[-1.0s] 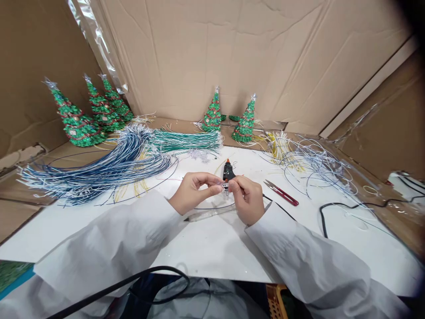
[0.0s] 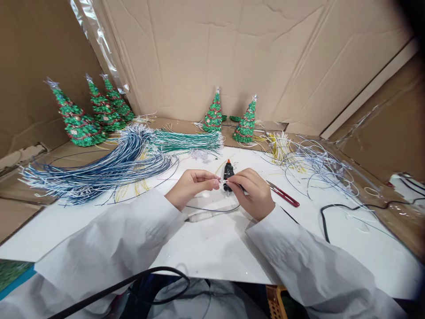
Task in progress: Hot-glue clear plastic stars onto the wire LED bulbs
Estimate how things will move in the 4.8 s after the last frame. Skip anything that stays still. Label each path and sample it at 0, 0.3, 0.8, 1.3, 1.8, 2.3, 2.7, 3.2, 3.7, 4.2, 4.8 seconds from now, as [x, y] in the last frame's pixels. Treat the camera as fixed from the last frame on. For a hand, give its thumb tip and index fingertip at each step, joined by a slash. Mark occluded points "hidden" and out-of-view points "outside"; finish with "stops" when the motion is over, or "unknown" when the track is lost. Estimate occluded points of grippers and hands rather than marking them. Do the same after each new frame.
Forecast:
blue and white LED wire with clear star: [215, 211] [215, 213] [215, 219] [214, 221] [214, 221] [211, 213] [212, 214] [213, 216] stops
right hand: [231, 184]/[226, 184] [231, 187]/[225, 189] [231, 187]/[227, 192] [230, 188]/[227, 193] [230, 188]/[227, 193] [227, 181]/[226, 184] [227, 179]/[225, 182] [228, 182]/[227, 188] [228, 183]/[227, 190] stops

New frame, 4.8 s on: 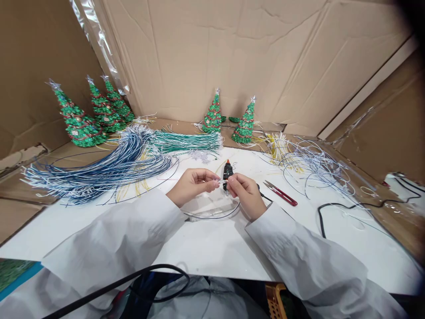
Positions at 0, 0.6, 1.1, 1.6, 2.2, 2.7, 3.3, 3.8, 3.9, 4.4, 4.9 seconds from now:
blue and white LED wire with clear star: [214, 217] [213, 218] [213, 218] [224, 153] [203, 184] [198, 198] [205, 180] [283, 128] [301, 146] hidden hidden
left hand: [222, 185]/[220, 182] [224, 188]/[221, 185] [224, 188]/[222, 185] [195, 153]/[196, 151] [199, 158]/[200, 156] [207, 177]/[208, 167] [208, 169]/[211, 160] [179, 143]/[178, 140] [176, 144]/[175, 141] [199, 165]/[204, 161] [206, 163]/[208, 167]
right hand: [229, 177]/[229, 191] [227, 180]/[231, 190] [228, 181]/[231, 191] [244, 165]/[238, 171] [251, 160]/[241, 157] [229, 180]/[223, 175] [208, 216]/[196, 204] [300, 146]/[306, 135] [306, 149]/[315, 140] [235, 187]/[236, 170] [235, 184]/[231, 175]

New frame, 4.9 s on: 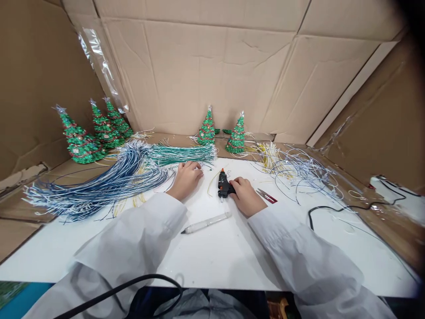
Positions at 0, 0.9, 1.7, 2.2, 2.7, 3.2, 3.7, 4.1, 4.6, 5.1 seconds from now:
black hot glue gun: [226, 186] [234, 177] [233, 178] [233, 179] [235, 178] [235, 178] [236, 178] [235, 178] [232, 180] [224, 186]
left hand: [203, 174]/[205, 178] [202, 170]/[198, 170] [203, 170]/[201, 171] [204, 173]/[201, 173] [205, 173]/[202, 173] [205, 173]/[202, 173] [205, 173]/[202, 173] [203, 173]/[201, 173] [204, 173]/[199, 176] [202, 172]/[197, 176]
right hand: [232, 194]/[228, 185] [241, 174]/[230, 179] [242, 175]/[228, 182] [243, 175]/[232, 187] [246, 174]/[236, 188] [246, 174]/[236, 189] [247, 174]/[236, 189] [245, 175]/[231, 189] [243, 180]/[229, 189] [231, 190]/[224, 191]

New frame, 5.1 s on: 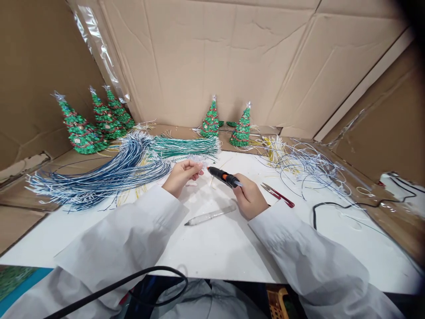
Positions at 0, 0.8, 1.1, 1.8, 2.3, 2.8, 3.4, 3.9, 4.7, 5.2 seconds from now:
clear plastic star: [202, 166] [180, 169] [180, 169] [186, 163] [218, 182] [213, 180] [216, 183] [217, 185] [218, 188] [219, 190]
blue and white LED wire: hidden [172, 180] [172, 180] [173, 182] [206, 199] [213, 208] stops
left hand: [205, 164]/[199, 169] [182, 171]/[180, 173] [183, 173]/[181, 175] [190, 167]/[186, 167] [220, 184]/[222, 187] [214, 177]/[214, 181] [217, 183]/[217, 186] [218, 185]/[218, 188] [221, 187]/[219, 191] [223, 189]/[220, 191]
right hand: [234, 183]/[227, 184] [236, 187]/[233, 176] [235, 188]/[233, 177] [238, 186]/[234, 174] [224, 181]/[219, 181] [229, 178]/[227, 189] [229, 180]/[237, 194] [226, 182]/[230, 196] [226, 185]/[229, 198] [226, 186]/[230, 198]

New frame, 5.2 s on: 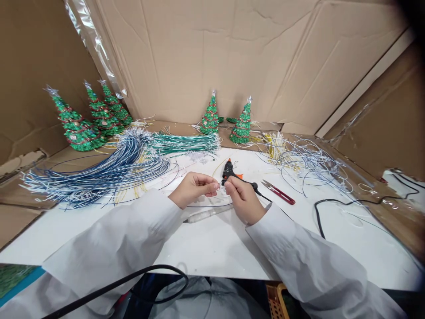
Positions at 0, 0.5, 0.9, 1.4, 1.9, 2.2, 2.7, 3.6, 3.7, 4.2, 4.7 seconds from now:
blue and white LED wire: [212, 206] [213, 205] [212, 206] [214, 205] [214, 206] [212, 214] [211, 214] [212, 219] [212, 219] [210, 215] [218, 194]
left hand: [222, 186]/[219, 189] [224, 184]/[220, 189] [223, 185]/[220, 190] [222, 184]/[221, 187] [219, 189]/[223, 178] [217, 180]/[218, 181] [219, 182]/[213, 192] [220, 186]/[214, 199] [221, 187]/[214, 199] [217, 181]/[215, 192] [208, 166]/[208, 165]
right hand: [225, 183]/[230, 195] [225, 183]/[230, 196] [225, 184]/[230, 196] [227, 180]/[231, 194] [228, 176]/[229, 191] [224, 182]/[223, 184] [224, 183]/[222, 187] [225, 187]/[224, 195] [225, 188]/[224, 195] [223, 183]/[221, 188] [234, 171]/[234, 177]

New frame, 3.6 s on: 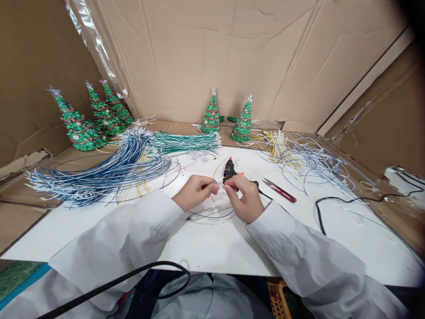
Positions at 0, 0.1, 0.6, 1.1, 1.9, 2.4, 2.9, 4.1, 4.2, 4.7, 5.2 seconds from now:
black hot glue gun: [230, 171] [230, 171] [230, 171] [230, 171] [230, 171] [231, 174] [248, 160] [253, 164] [251, 164] [245, 170] [242, 172]
blue and white LED wire: [214, 217] [214, 217] [212, 213] [220, 192] hidden hidden hidden hidden hidden hidden hidden
clear plastic star: hidden hidden hidden hidden hidden hidden [188, 150] [181, 152] [188, 152] [206, 164] [207, 168]
left hand: [222, 185]/[215, 197] [222, 185]/[215, 197] [218, 179]/[216, 191] [209, 164]/[210, 164] [191, 163]/[191, 159] [195, 161]/[196, 162] [188, 149]/[182, 154] [187, 156]/[181, 151] [192, 155]/[188, 149] [206, 166]/[203, 163] [209, 170]/[205, 166]
right hand: [226, 186]/[225, 193] [226, 186]/[226, 193] [224, 182]/[222, 186] [235, 169]/[236, 175] [236, 183]/[240, 168] [233, 182]/[235, 175] [250, 162]/[239, 170] [237, 171]/[238, 171] [236, 171]/[237, 174] [231, 178]/[238, 185] [233, 182]/[239, 188]

